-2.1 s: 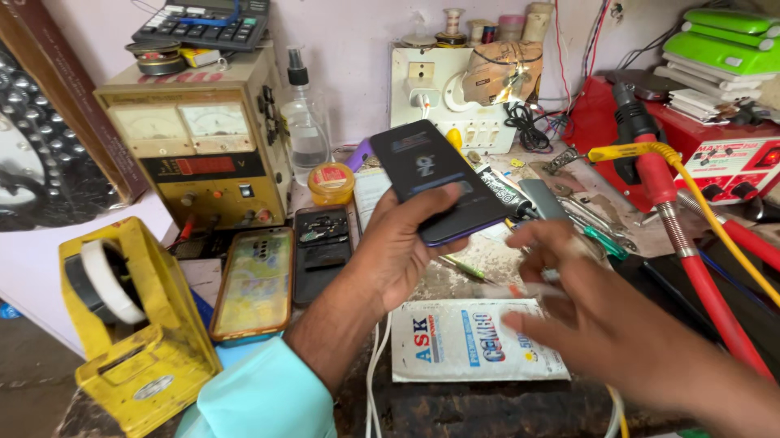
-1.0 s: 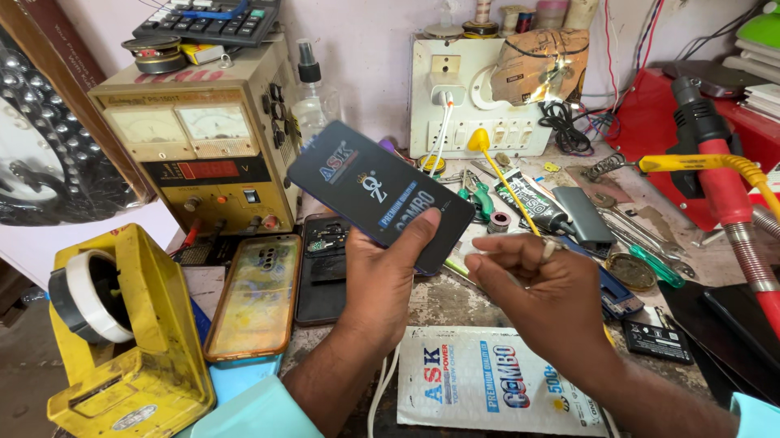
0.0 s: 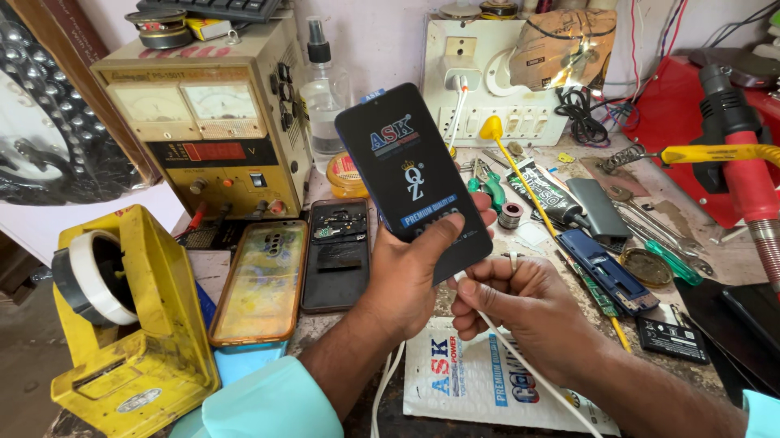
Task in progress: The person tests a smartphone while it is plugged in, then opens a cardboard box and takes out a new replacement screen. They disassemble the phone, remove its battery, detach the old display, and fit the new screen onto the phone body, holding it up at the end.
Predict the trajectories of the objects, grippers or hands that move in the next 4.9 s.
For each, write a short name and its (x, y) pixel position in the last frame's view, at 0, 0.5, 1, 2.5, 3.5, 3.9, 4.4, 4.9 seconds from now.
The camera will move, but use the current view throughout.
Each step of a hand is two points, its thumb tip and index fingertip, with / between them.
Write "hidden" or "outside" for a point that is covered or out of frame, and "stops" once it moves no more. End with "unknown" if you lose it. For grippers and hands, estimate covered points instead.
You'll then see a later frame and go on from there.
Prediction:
smartphone with ASK-printed screen film: (412, 180) (399, 197) (424, 238) (429, 248) (471, 275) (490, 247) (486, 232) (465, 225)
white charging cable: (518, 359) (445, 378) stops
thin light-green tool: (493, 286) (493, 286) (485, 298) hidden (518, 308) stops
left hand: (455, 219)/(464, 191) (421, 226)/(439, 202) (428, 261)/(454, 248) (432, 271)/(443, 262) (463, 302)/(479, 284) (476, 315)/(480, 291) (475, 321)/(480, 268) (448, 272)/(462, 254)
right hand: (470, 281)/(461, 289) (473, 268)/(470, 270) (480, 305)/(482, 292) (472, 282)/(481, 277) (507, 249)/(486, 233) (519, 238)/(511, 223) (501, 258)/(492, 233) (492, 275)/(479, 246)

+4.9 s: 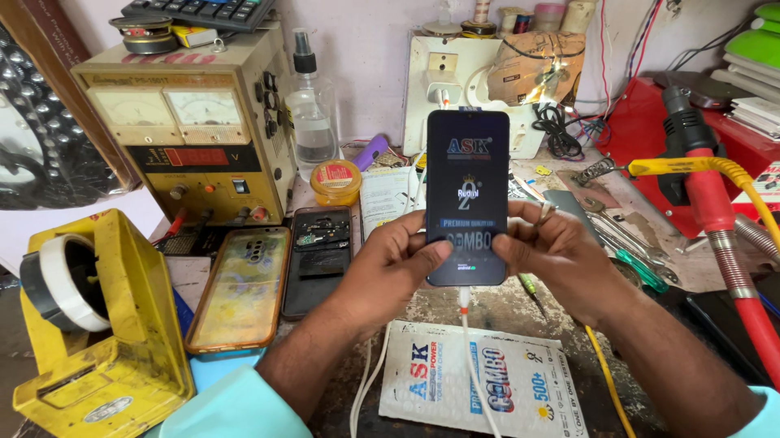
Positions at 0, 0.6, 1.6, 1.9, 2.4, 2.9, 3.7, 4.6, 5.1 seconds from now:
smartphone with ASK-printed screen film: (467, 197) (459, 185) (459, 180) (463, 183) (460, 182) (454, 182) (459, 217) (472, 253) (485, 261)
left hand: (447, 248)/(462, 229) (444, 275)/(429, 192) (447, 272)/(425, 183) (446, 275)/(426, 186) (430, 269)/(423, 193) (448, 271)/(440, 217) (444, 252)/(454, 241) (468, 283)/(476, 267) (479, 292)/(486, 276)
right hand: (495, 253)/(480, 222) (479, 274)/(474, 225) (473, 274)/(467, 229) (476, 274)/(465, 236) (488, 257)/(473, 227) (481, 257)/(468, 229) (493, 239)/(481, 231) (519, 210)/(502, 216) (541, 184)/(525, 202)

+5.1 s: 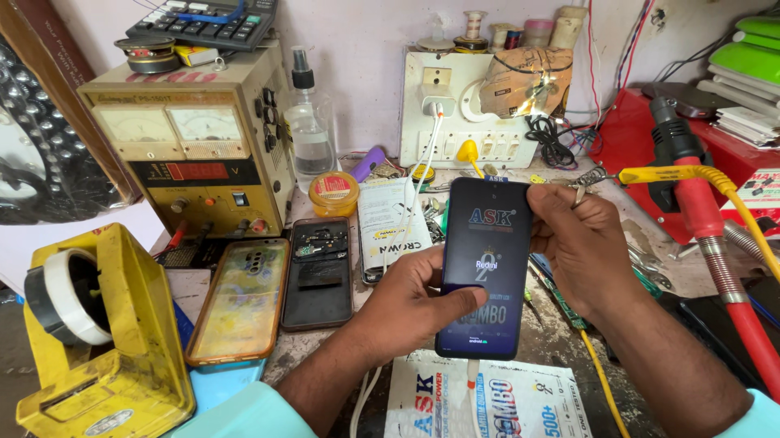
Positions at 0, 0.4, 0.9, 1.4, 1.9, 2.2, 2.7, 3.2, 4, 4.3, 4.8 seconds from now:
smartphone with ASK-printed screen film: (485, 268) (485, 264) (468, 276) (467, 280) (465, 281) (468, 281) (464, 280) (462, 277) (468, 242) (470, 222) (467, 210)
left hand: (481, 298)/(487, 283) (482, 296)/(488, 279) (451, 210)/(466, 213) (450, 194)/(463, 217) (446, 193)/(463, 214) (451, 193)/(468, 211) (445, 189)/(465, 213) (434, 183)/(457, 209) (443, 197)/(461, 208) (453, 231)/(470, 225) (453, 250)/(463, 214)
right hand: (539, 192)/(523, 209) (536, 185)/(518, 203) (513, 190)/(493, 201) (496, 197)/(482, 200) (483, 197)/(473, 202) (478, 200)/(470, 203) (492, 191)/(477, 204) (503, 186)/(479, 201) (503, 210)/(489, 223) (514, 196)/(495, 211) (501, 218)/(482, 224)

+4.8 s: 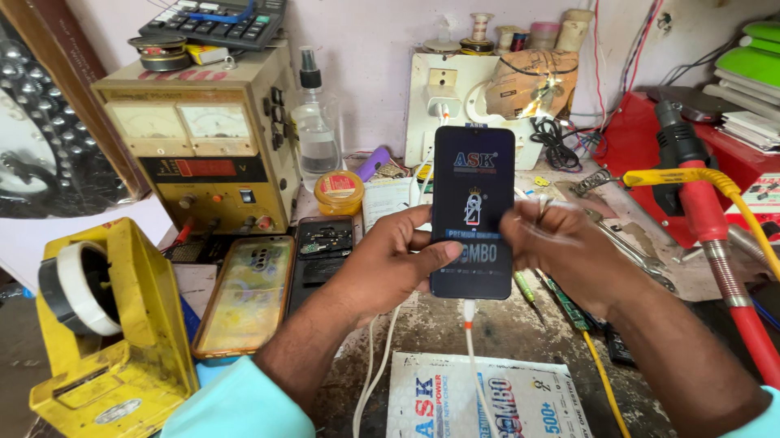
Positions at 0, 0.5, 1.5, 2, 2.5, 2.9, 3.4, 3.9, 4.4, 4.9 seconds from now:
smartphone with ASK-printed screen film: (472, 213) (466, 200) (456, 194) (453, 198) (451, 199) (462, 206) (462, 197) (458, 201) (453, 208) (431, 225)
translucent orange-edged phone case: (246, 297) (246, 297) (246, 297) (246, 297) (246, 297) (246, 297) (258, 297) (258, 284) (377, 171) (411, 210)
left hand: (457, 252)/(467, 217) (448, 256)/(442, 190) (461, 271)/(421, 159) (452, 255)/(423, 169) (453, 257)/(429, 176) (408, 219)/(388, 198) (285, 266)/(227, 223) (263, 259)/(224, 225) (338, 148)/(331, 132) (398, 186)/(378, 138)
right hand: (505, 221)/(486, 227) (505, 237)/(484, 228) (482, 269)/(477, 211) (490, 252)/(478, 218) (482, 260)/(473, 218) (485, 252)/(479, 219) (487, 247)/(485, 208) (486, 245)/(481, 216) (497, 245)/(476, 211) (478, 258)/(470, 219)

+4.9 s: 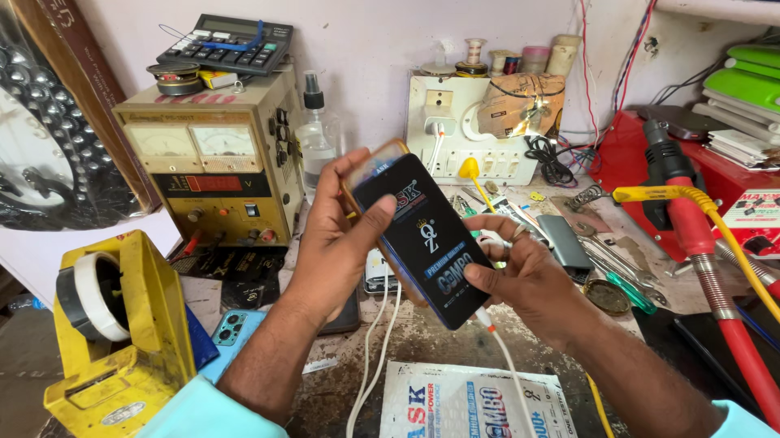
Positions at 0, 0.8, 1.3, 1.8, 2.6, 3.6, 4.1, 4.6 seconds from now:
smartphone with ASK-printed screen film: (424, 240) (422, 252) (427, 254) (417, 247) (381, 246) (391, 253) (387, 262) (384, 264)
translucent orange-edged phone case: (392, 225) (412, 242) (424, 249) (419, 244) (384, 251) (391, 258) (387, 266) (384, 268)
yellow tape dispenser: (124, 338) (124, 338) (124, 338) (124, 338) (124, 338) (132, 320) (120, 319) (116, 330)
left hand: (390, 202)/(373, 157) (385, 202)/(388, 177) (409, 232)/(399, 187) (387, 214)/(384, 176) (368, 243)/(367, 231) (194, 360)/(23, 363) (112, 385)/(48, 333) (276, 431)/(206, 389)
right hand: (470, 271)/(464, 233) (468, 275)/(469, 251) (474, 271)/(474, 249) (470, 270)/(480, 220) (474, 281)/(443, 270) (427, 273)/(409, 248) (422, 283)/(404, 252) (418, 276)/(401, 257)

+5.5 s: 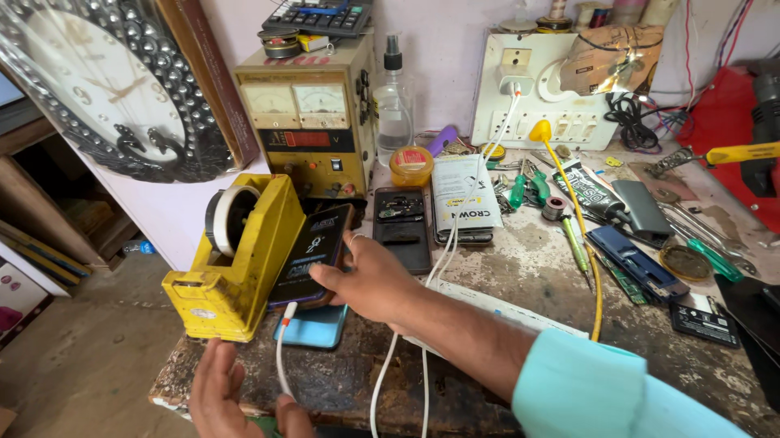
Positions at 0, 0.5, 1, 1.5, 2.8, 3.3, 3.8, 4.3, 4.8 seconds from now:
white charging cable: (280, 367) (280, 367) (280, 367) (412, 339) (428, 338) (426, 346) (423, 363) (430, 369) (430, 372)
white CROWN packet: (466, 193) (466, 193) (473, 177) (512, 161) (477, 150) (575, 173) (404, 168) (389, 205) (385, 205)
white ASK Combo envelope: (502, 322) (506, 346) stops
left hand: (285, 396)/(229, 346) (475, 403)/(470, 369) (484, 327)/(478, 298) (484, 247)/(476, 225) (465, 225)/(465, 221) (494, 226)/(486, 223) (523, 268)/(507, 214) (532, 280)/(520, 206) (494, 256)/(496, 211)
right hand: (319, 272)/(334, 246) (501, 200)/(508, 215) (499, 190)/(505, 190) (538, 161)/(540, 152) (517, 166)/(509, 157) (670, 190)/(647, 181) (465, 186)/(454, 180) (419, 235)/(411, 221) (421, 228)/(420, 218)

